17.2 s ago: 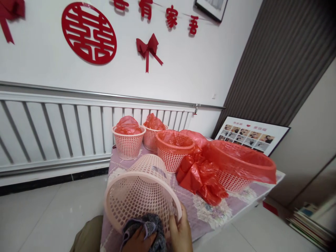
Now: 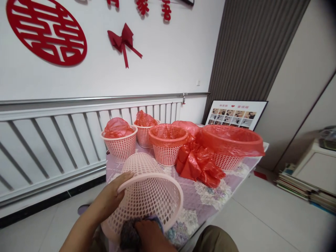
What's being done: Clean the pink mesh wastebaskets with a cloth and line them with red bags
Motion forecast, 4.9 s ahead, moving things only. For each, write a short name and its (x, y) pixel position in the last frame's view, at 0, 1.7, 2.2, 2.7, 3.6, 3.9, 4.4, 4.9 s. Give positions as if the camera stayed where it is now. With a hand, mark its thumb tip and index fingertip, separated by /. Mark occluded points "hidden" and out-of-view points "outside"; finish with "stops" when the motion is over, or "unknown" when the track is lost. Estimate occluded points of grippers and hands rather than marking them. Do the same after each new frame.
pink mesh wastebasket: (143, 195) (146, 196) (145, 196) (144, 194) (149, 192) (154, 198) (152, 194) hidden
blue-gray cleaning cloth: hidden (156, 233) (152, 209) (150, 191) (148, 212) (153, 196) (149, 208) (144, 221)
left hand: (124, 187)/(133, 175) (127, 189)/(138, 174) (126, 188)/(139, 174) (126, 190)/(140, 173) (119, 192)/(129, 177) (124, 199)/(133, 184) (119, 204)/(129, 188) unknown

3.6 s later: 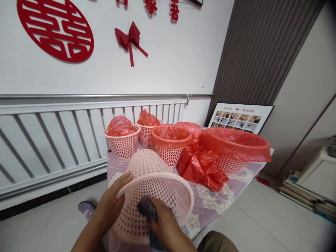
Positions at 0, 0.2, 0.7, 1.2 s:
pink mesh wastebasket: (152, 194) (157, 200) (155, 196) hidden
blue-gray cleaning cloth: (150, 213) (155, 197) (150, 210) (145, 223)
left hand: (122, 192)/(132, 177) (126, 199)/(135, 184) (121, 205)/(131, 189) unknown
right hand: (154, 222)/(146, 197) (151, 186)/(149, 174) unknown

